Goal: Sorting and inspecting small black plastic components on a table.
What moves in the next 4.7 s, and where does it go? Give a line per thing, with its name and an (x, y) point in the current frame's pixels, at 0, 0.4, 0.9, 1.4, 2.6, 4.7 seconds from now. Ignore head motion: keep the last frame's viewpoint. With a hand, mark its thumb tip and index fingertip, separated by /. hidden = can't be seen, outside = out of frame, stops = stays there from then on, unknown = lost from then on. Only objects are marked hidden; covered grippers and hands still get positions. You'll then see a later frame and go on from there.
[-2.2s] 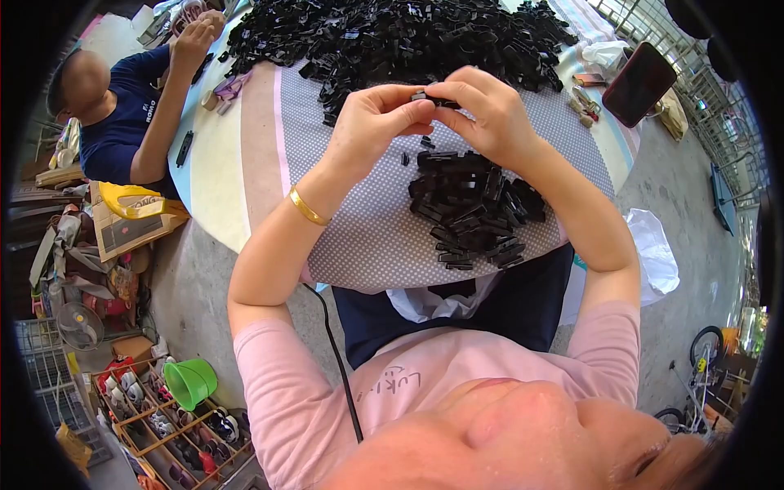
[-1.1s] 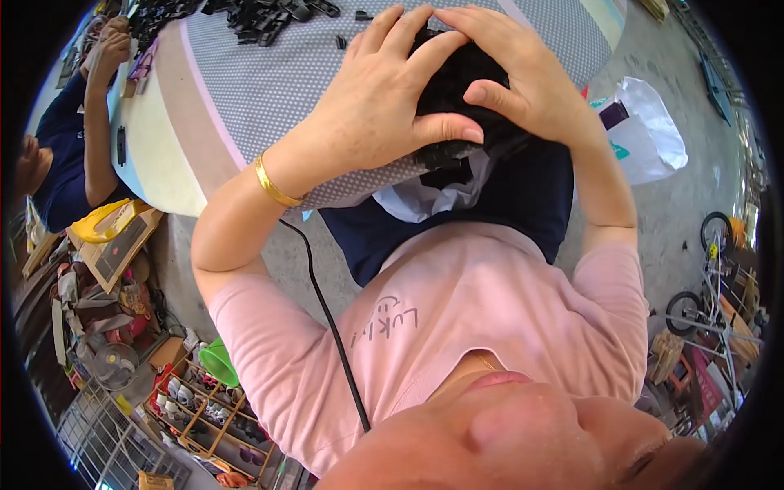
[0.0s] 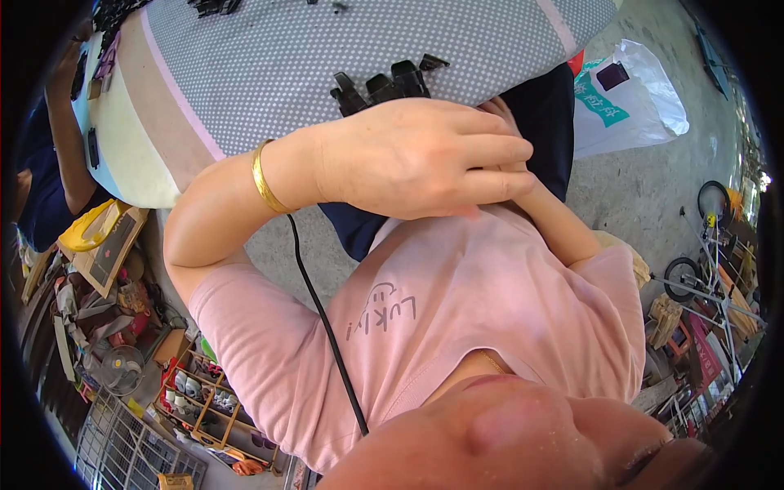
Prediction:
small bunch of black plastic clips: (386, 86) (386, 86) (386, 86) (386, 86) (417, 100) hidden
left hand: (460, 210)/(527, 180) (482, 68)/(501, 46) (476, 79)/(495, 57) outside (380, 143)/(437, 62) outside
right hand: (471, 134)/(470, 109) (448, 179)/(438, 164) (446, 168)/(444, 166) (435, 173)/(434, 169) (460, 162)/(449, 154) unknown

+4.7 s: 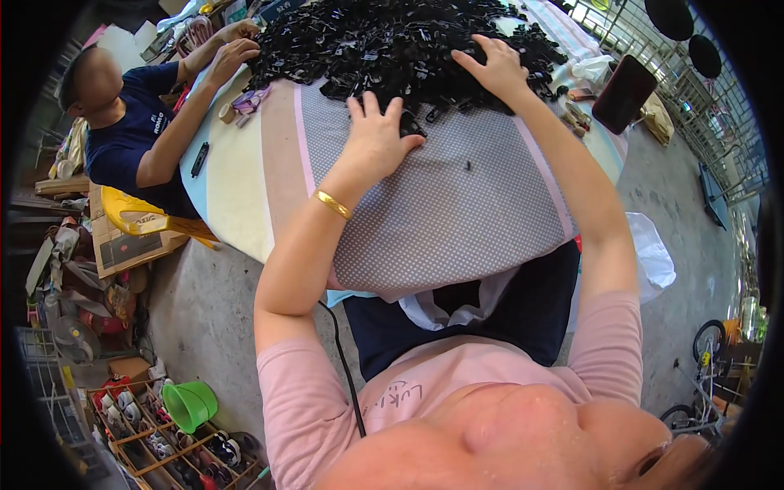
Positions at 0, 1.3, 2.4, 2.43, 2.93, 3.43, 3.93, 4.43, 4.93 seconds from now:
black plastic clip: hidden (441, 91) (437, 116) (437, 116) (423, 100) (431, 103) (438, 102) (438, 103) (462, 145)
left hand: (420, 143)/(392, 99) (412, 98)/(423, 89) (382, 127)/(377, 123) (383, 126)/(377, 122) (402, 113)/(401, 94) (420, 118)/(418, 98) (426, 115)/(419, 80) (432, 121)/(424, 76) (452, 156)/(455, 135)
right hand: (453, 59)/(476, 35) (446, 98)/(436, 75) (438, 122)/(431, 108) (438, 122)/(431, 108) (437, 112)/(428, 98) (436, 116)/(428, 98) (441, 116)/(432, 88) (447, 117)/(435, 96) (463, 94)/(454, 91)

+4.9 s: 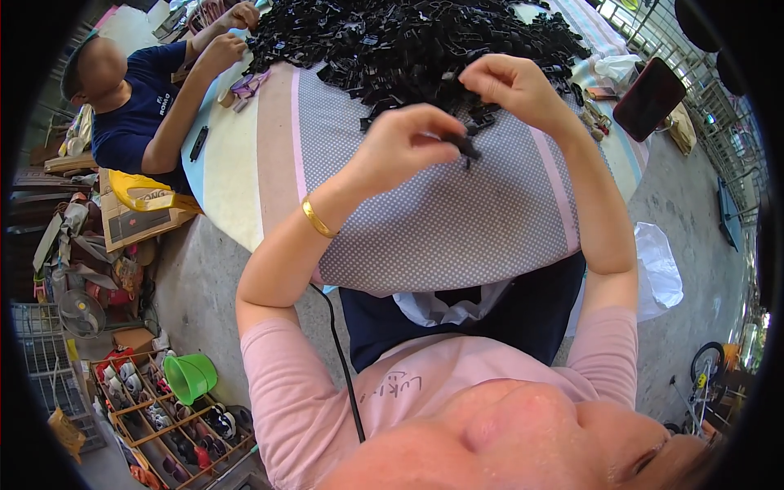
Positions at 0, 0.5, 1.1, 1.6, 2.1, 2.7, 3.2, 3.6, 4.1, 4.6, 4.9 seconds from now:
black plastic clip: (462, 145) (468, 232) stops
black plastic clip: hidden (457, 115) (450, 79) (434, 103) (442, 100) (467, 140) (490, 200) stops
black plastic clip: hidden hidden hidden hidden hidden hidden (472, 107) (434, 106) (431, 104) (434, 96) (443, 101)
left hand: (452, 154)/(458, 132) (389, 111)/(381, 103) (407, 93)/(415, 81) (423, 116)/(425, 85) (426, 110)/(413, 65) (452, 151)/(455, 126) (369, 118)/(368, 107) (393, 97)/(397, 92) (420, 110)/(428, 86) (423, 108)/(419, 77) (428, 115)/(426, 75)
right hand: (470, 86)/(461, 83) (465, 123)/(460, 106) (451, 98)/(441, 79) (437, 117)/(432, 98) (437, 116)/(436, 80) (471, 83)/(461, 81) (483, 119)/(483, 105) (447, 115)/(432, 101) (441, 112)/(435, 96) (438, 115)/(437, 80) (446, 117)/(439, 87)

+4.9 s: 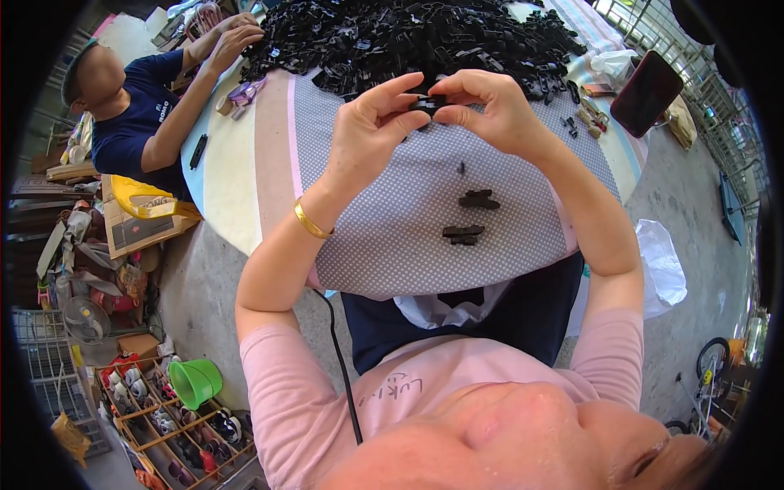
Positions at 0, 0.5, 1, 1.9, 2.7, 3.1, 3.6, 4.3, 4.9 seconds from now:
black plastic clip: (428, 104) (461, 140) (487, 173) stops
black plastic clip: hidden hidden (421, 104) (425, 103) (443, 119) (442, 113) (460, 191) (466, 196) (466, 196)
black plastic clip: hidden hidden hidden hidden hidden hidden hidden (452, 85) (422, 108)
left hand: (418, 118)/(415, 78) (449, 168)/(455, 145) (392, 111)/(387, 99) (418, 115)/(415, 79) (435, 127)/(434, 99) (437, 131)/(432, 93) (460, 196)/(470, 181) (393, 96)/(392, 88) (406, 99)/(413, 95)
right hand: (437, 120)/(429, 89) (458, 112)/(448, 104) (436, 111)/(425, 98) (431, 123)/(422, 86) (461, 72)/(445, 70) (454, 127)/(438, 101) (467, 98)/(466, 82) (452, 96)/(440, 75) (437, 113)/(423, 96)

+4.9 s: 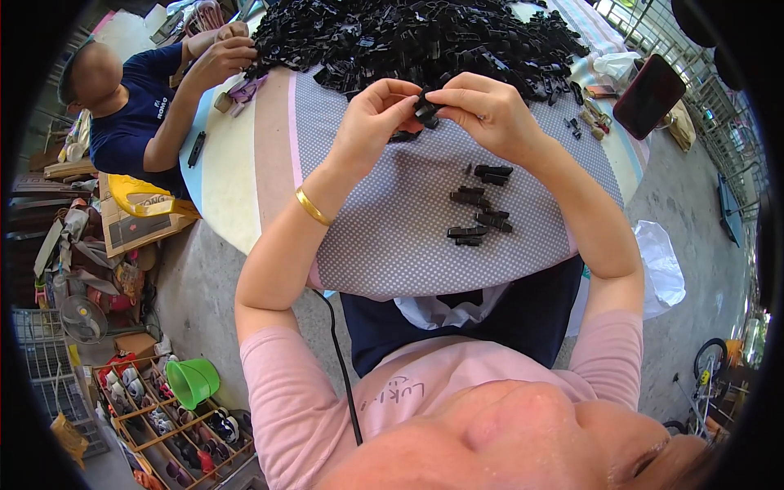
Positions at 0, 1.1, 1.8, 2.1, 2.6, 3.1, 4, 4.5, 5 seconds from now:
black plastic clip: (426, 107) (480, 196) (482, 199) (482, 199) (482, 199) (482, 199) hidden hidden hidden
black plastic clip: hidden hidden hidden (411, 97) (423, 103) (426, 99) (487, 195) hidden hidden
black plastic clip: hidden hidden hidden hidden hidden hidden (437, 119) (429, 114) (423, 102)
left hand: (410, 97)/(417, 94) (463, 202)/(478, 178) (405, 115)/(409, 109) (402, 97)/(412, 91) (411, 110)/(422, 89) (418, 109)/(420, 83) (463, 193)/(479, 171) (419, 109)/(420, 102) (413, 102)/(421, 96)
right hand: (442, 112)/(428, 94) (452, 92)/(442, 84) (450, 140)/(445, 124) (454, 110)/(449, 101) (444, 85)/(440, 94) (443, 89)/(441, 90) (449, 104)/(449, 97) (456, 106)/(455, 99) (438, 105)/(424, 96)

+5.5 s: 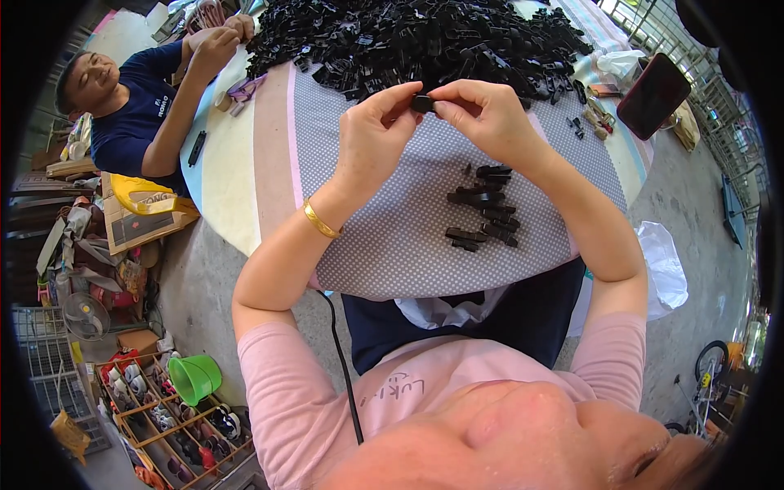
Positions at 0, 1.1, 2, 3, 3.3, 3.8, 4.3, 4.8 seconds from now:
black plastic clip: (424, 104) (454, 188) (454, 188) (454, 188) (454, 188) (454, 188) (454, 188) hidden
black plastic clip: hidden hidden (452, 93) (426, 95) (426, 96) (436, 100) (435, 97) (461, 182)
left hand: (408, 112)/(415, 84) (427, 131)/(432, 116) (403, 107)/(402, 76) (414, 108)/(420, 82) (420, 108)/(419, 83) (421, 109)/(426, 85) (425, 110)/(422, 81) (445, 158)/(450, 150)
right hand: (439, 107)/(432, 98) (448, 109)/(453, 97) (454, 97)/(442, 77) (436, 105)/(435, 86) (437, 108)/(437, 89) (435, 116)/(431, 81) (444, 114)/(438, 86) (472, 95)/(472, 83)

